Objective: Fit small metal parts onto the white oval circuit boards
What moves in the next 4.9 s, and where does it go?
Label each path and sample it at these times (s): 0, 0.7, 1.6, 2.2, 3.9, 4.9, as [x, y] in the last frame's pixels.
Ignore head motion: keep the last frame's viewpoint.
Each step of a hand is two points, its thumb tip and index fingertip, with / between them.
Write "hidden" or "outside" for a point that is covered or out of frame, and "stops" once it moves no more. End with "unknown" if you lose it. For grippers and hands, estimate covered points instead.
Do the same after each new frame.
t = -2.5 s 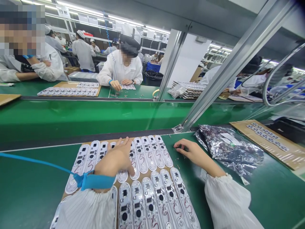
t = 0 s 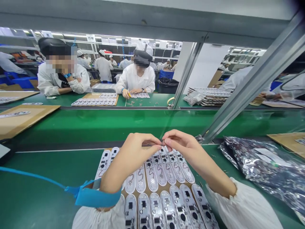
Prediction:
small metal part: [163, 142] [154, 157] [143, 169] [142, 166] hidden hidden
left hand: [163, 145]/[165, 148] [148, 171]/[149, 154] [144, 197]/[141, 154] [144, 198]/[141, 154] [115, 163]/[116, 148] [115, 162]/[117, 151]
right hand: [164, 140]/[162, 142] [154, 156]/[154, 159] [144, 169]/[145, 172] [143, 167]/[143, 172] [210, 152]/[208, 151] [209, 159]/[204, 160]

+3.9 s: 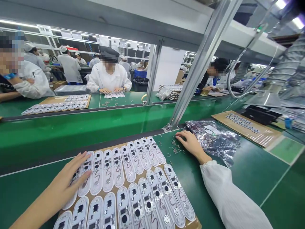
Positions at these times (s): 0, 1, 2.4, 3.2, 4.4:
small metal part: hidden hidden [144, 143] [121, 146] [123, 148]
left hand: [89, 169]/[90, 153] [89, 168]/[92, 156] [118, 161]/[120, 149] [122, 147]/[127, 141] [122, 150]/[124, 149]
right hand: [176, 136]/[175, 137] [175, 143]/[173, 144] [146, 144]/[143, 147] [123, 147]/[122, 147] [126, 148]/[123, 152]

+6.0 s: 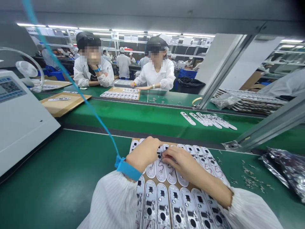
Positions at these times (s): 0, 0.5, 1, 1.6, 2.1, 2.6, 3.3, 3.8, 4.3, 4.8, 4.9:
small metal part: [162, 157] [162, 159] [166, 152] [184, 141] [181, 142] [161, 152] [152, 156] [152, 156] [152, 156] [154, 158] [154, 158]
left hand: [154, 153]/[164, 150] [156, 156]/[161, 157] [161, 145]/[166, 144] [189, 141]/[185, 142] [186, 141]/[184, 144] [158, 159]/[163, 139] [151, 179]/[152, 141] [151, 178]/[152, 141] [151, 180]/[152, 141] [154, 181]/[153, 141] [154, 181]/[153, 140]
right hand: [164, 158]/[164, 162] [163, 159]/[163, 164] [167, 153]/[166, 152] [188, 142]/[183, 140] [186, 142]/[180, 143] [163, 151]/[162, 153] [155, 156]/[154, 161] [148, 157]/[144, 161] [152, 156]/[152, 162] [156, 159]/[154, 159] [156, 159]/[153, 160]

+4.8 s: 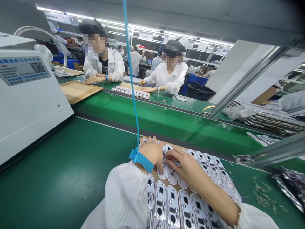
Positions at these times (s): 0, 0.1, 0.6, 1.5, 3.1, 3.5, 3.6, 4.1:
left hand: [163, 181]/[162, 141] [163, 181]/[162, 141] [162, 181]/[162, 142] [162, 153]/[157, 132] unknown
right hand: [167, 159]/[164, 159] [167, 159]/[163, 160] [165, 157]/[162, 161] [185, 156]/[187, 160] [274, 183]/[264, 179] [279, 190]/[271, 183] [273, 200]/[270, 190] [275, 192]/[270, 185]

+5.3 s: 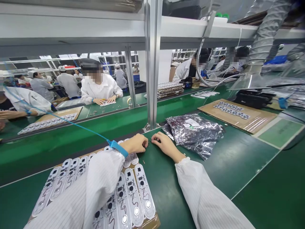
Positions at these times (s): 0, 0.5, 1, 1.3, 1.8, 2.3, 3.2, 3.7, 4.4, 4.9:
small metal part: hidden [151, 132] [154, 132] [152, 132] [152, 134] [153, 135] [103, 187] [72, 181] [67, 180] [70, 178]
left hand: [148, 149]/[145, 148] [148, 137]/[146, 135] [151, 145]/[149, 143] [151, 139]/[148, 138] [151, 139]/[149, 138] [155, 137]/[153, 138] [82, 177]/[87, 176] [56, 195]/[62, 172] [59, 204]/[65, 178] [59, 204]/[62, 176]
right hand: [152, 141]/[152, 141] [155, 136]/[152, 132] [156, 133]/[153, 132] [156, 135]/[153, 133] [154, 135]/[153, 134] [154, 135]/[154, 133] [100, 185]/[104, 188] [72, 179]/[71, 184] [68, 179]/[70, 182] [71, 177]/[73, 182]

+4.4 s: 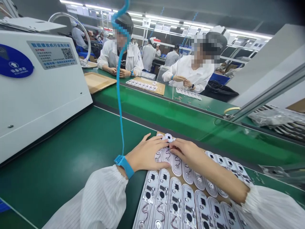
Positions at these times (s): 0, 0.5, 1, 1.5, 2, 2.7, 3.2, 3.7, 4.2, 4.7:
small metal part: hidden hidden hidden hidden hidden outside [253, 199] [201, 158] [161, 138] [165, 139]
left hand: [172, 169]/[173, 146] [172, 169]/[173, 144] [171, 169]/[173, 138] [172, 169]/[172, 136] [168, 163]/[171, 147] [163, 150]/[168, 136] [170, 151]/[169, 138] [172, 148]/[170, 142] [162, 137]/[165, 136] [165, 140]/[168, 136]
right hand: [171, 148]/[171, 152] [172, 148]/[171, 153] [171, 147]/[170, 153] [170, 147]/[171, 154] [296, 202]/[286, 204] outside outside [211, 166]/[215, 177] [164, 140]/[162, 142] [167, 140]/[162, 140]

